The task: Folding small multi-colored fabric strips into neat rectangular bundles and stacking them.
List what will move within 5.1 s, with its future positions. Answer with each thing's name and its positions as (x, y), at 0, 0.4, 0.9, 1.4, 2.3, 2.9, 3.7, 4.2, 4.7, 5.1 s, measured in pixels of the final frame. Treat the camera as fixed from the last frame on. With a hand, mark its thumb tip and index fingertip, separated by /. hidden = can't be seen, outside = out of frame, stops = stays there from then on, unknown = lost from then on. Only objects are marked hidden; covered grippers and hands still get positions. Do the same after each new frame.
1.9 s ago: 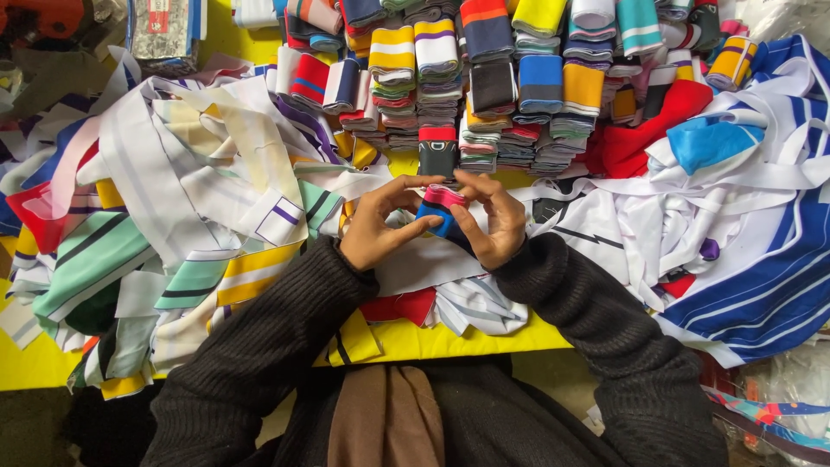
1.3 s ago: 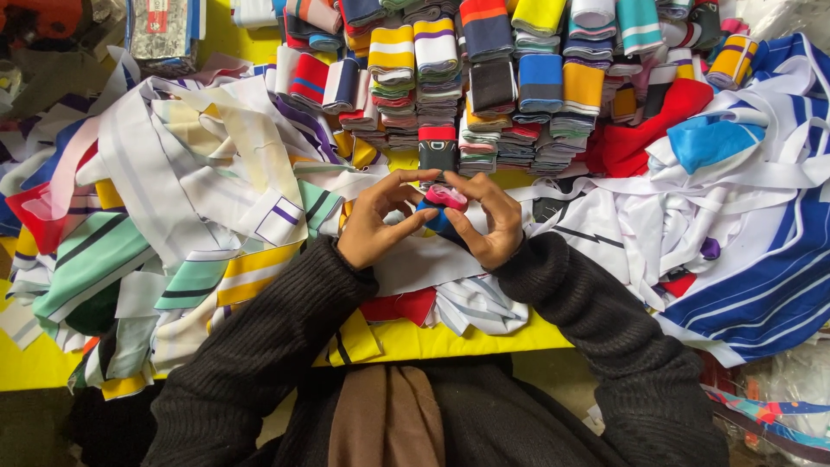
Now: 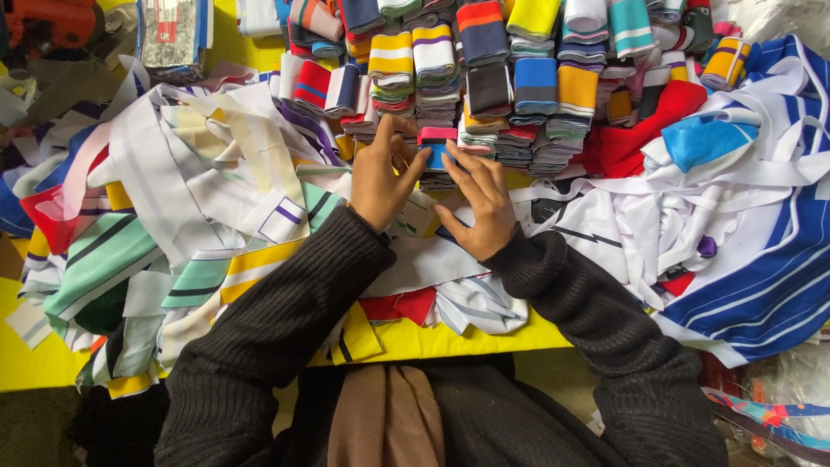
black fabric strip with white stripe: hidden hidden hidden hidden (433, 204) (451, 202) (426, 223) (438, 233) (428, 228) (444, 212)
left hand: (427, 153)/(415, 132) (404, 172)/(401, 167) (394, 202)/(389, 201) (386, 230)/(376, 223) (402, 199)/(394, 212) (407, 217)/(410, 203) (416, 227)/(423, 182) (419, 176)/(423, 151) (424, 181)/(424, 144) (425, 192)/(414, 173)
right hand: (434, 204)/(440, 158) (433, 208)/(437, 194) (406, 264)/(416, 245) (409, 243)/(419, 238) (482, 192)/(485, 219) (499, 188)/(496, 215) (453, 214)/(448, 222) (463, 202)/(455, 216) (436, 209)/(434, 211) (459, 190)/(459, 206)

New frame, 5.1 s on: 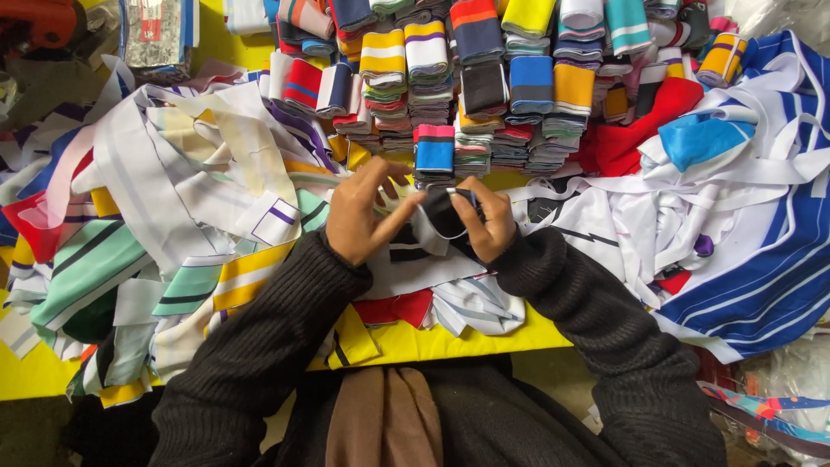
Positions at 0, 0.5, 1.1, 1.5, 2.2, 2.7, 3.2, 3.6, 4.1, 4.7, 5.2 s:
black fabric strip with white stripe: (442, 215) (449, 216) (445, 217) (434, 226) (432, 224) (432, 220) (423, 240) (428, 218) (426, 205) (419, 209) (417, 212)
left hand: (422, 196)/(411, 176) (420, 212)/(411, 211) (406, 220)/(425, 188) (400, 222)/(417, 177) (412, 226)/(426, 179) (415, 214)/(426, 178) (406, 199)/(444, 195) (398, 197)/(431, 174) (416, 205)/(420, 164) (414, 202)/(417, 159) (406, 199)/(416, 163)
right hand: (456, 193)/(457, 209) (491, 188)/(486, 215) (473, 186)/(474, 184) (416, 250)/(426, 215) (453, 199)/(449, 197) (440, 228)/(431, 222) (444, 261)/(415, 257) (437, 239)/(423, 231) (441, 212)/(451, 189) (421, 232)/(429, 202) (439, 241)/(415, 232)

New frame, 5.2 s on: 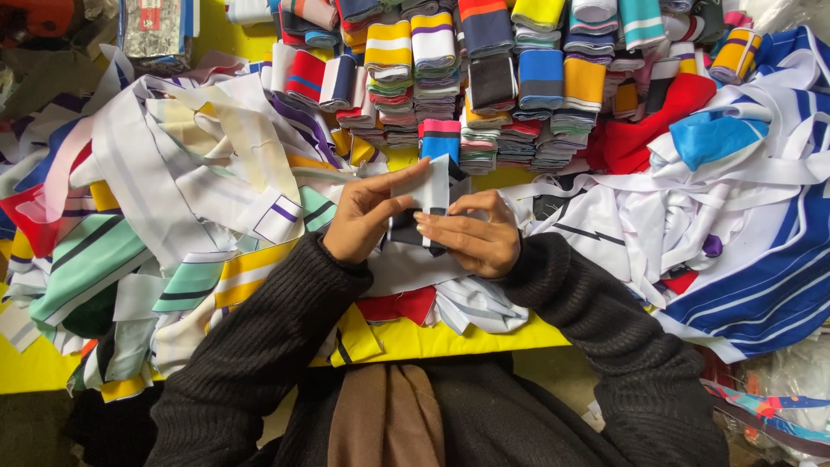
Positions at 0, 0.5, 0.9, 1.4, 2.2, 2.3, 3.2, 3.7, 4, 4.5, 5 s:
black fabric strip with white stripe: (421, 210) (429, 195) (431, 195) (428, 200) (417, 211) (415, 213) (433, 206) (432, 205) (430, 204) (424, 203) (415, 223)
left hand: (410, 197)/(421, 160) (404, 194)/(410, 152) (429, 210)/(431, 165) (417, 200)/(418, 158) (406, 192)/(419, 160) (404, 187)/(418, 154) (431, 214)/(439, 175) (424, 205)/(428, 165) (429, 212)/(427, 168) (413, 199)/(423, 165) (409, 191)/(416, 155)
right hand: (443, 241)/(419, 231) (448, 219)/(437, 208) (448, 201)/(444, 193) (439, 213)/(443, 182) (434, 226)/(420, 223) (431, 234)/(416, 229) (451, 195)/(453, 184) (452, 196)/(453, 183) (449, 193)/(440, 187) (439, 214)/(430, 214) (440, 253)/(422, 246)

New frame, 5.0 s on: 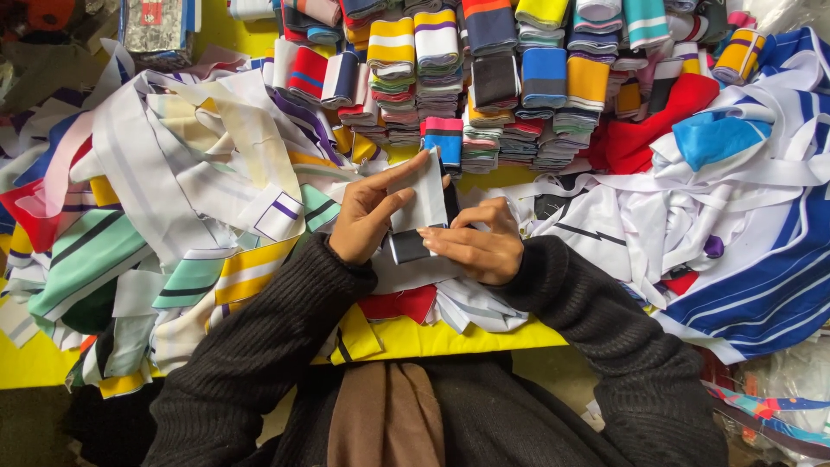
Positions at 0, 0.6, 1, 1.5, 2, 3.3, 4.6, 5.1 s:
black fabric strip with white stripe: (418, 221) (432, 208) (434, 205) (421, 195) (417, 194) (431, 203) (417, 207) (428, 209)
left hand: (412, 188)/(420, 152) (435, 210)/(443, 167) (424, 201)/(432, 161) (414, 184)/(414, 138) (409, 183)/(409, 141) (432, 210)/(434, 160) (409, 190)/(420, 156) (421, 198)/(431, 162)
right hand: (443, 250)/(425, 244) (446, 200)/(444, 191) (456, 191)/(454, 177) (427, 214)/(472, 146) (417, 230)/(441, 162) (455, 193)/(449, 183) (438, 220)/(420, 218) (442, 209)/(435, 198)

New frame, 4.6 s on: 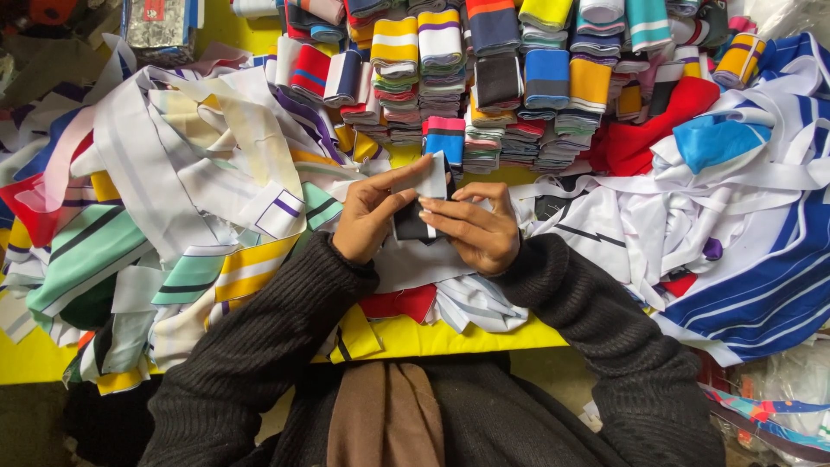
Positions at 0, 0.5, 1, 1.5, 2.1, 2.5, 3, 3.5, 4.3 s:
black fabric strip with white stripe: (420, 208) (432, 210) (423, 196) (425, 198) (425, 202) (419, 214) (433, 202) (423, 189) (426, 202)
left hand: (412, 191)/(424, 157) (424, 199)/(435, 163) (418, 187)/(426, 152) (437, 211)/(436, 151) (422, 197)/(428, 154) (417, 194)/(424, 155) (436, 209)/(440, 165) (416, 188)/(418, 148) (418, 193)/(425, 157)
right hand: (441, 220)/(423, 219) (446, 210)/(438, 199) (442, 210)/(461, 172) (451, 199)/(445, 180) (447, 208)/(436, 203) (442, 223)/(433, 218) (456, 193)/(453, 182) (419, 236)/(450, 158) (450, 201)/(436, 203)

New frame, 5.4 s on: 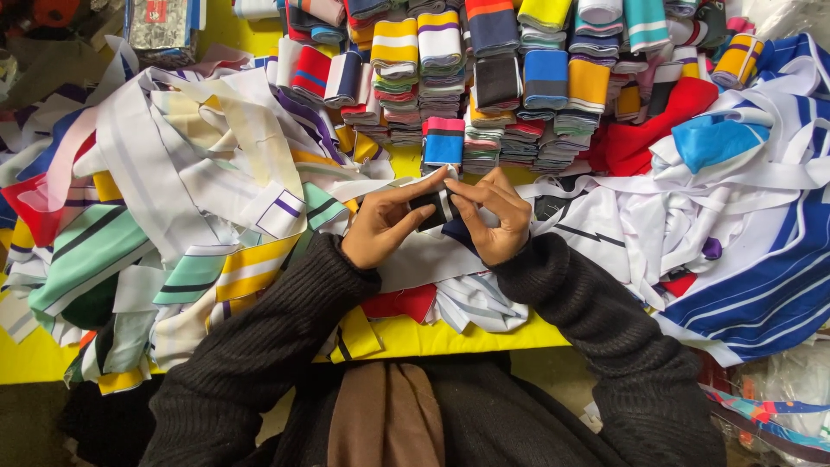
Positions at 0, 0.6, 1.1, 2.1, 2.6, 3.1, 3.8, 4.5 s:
black fabric strip with white stripe: (433, 208) (425, 191) (427, 207) (441, 203) (437, 207) (438, 210) (439, 195) (438, 196)
left hand: (433, 211)/(441, 169) (414, 185)/(421, 152) (419, 199)/(426, 162) (435, 213)/(445, 176) (427, 212)/(435, 160) (430, 212)/(447, 190) (422, 197)/(434, 185) (440, 214)/(430, 167)
right hand: (456, 193)/(449, 181) (434, 213)/(453, 157) (450, 211)/(435, 208) (460, 192)/(465, 176) (457, 196)/(467, 171) (455, 199)/(462, 196) (471, 184)/(467, 185) (442, 204)/(457, 183)

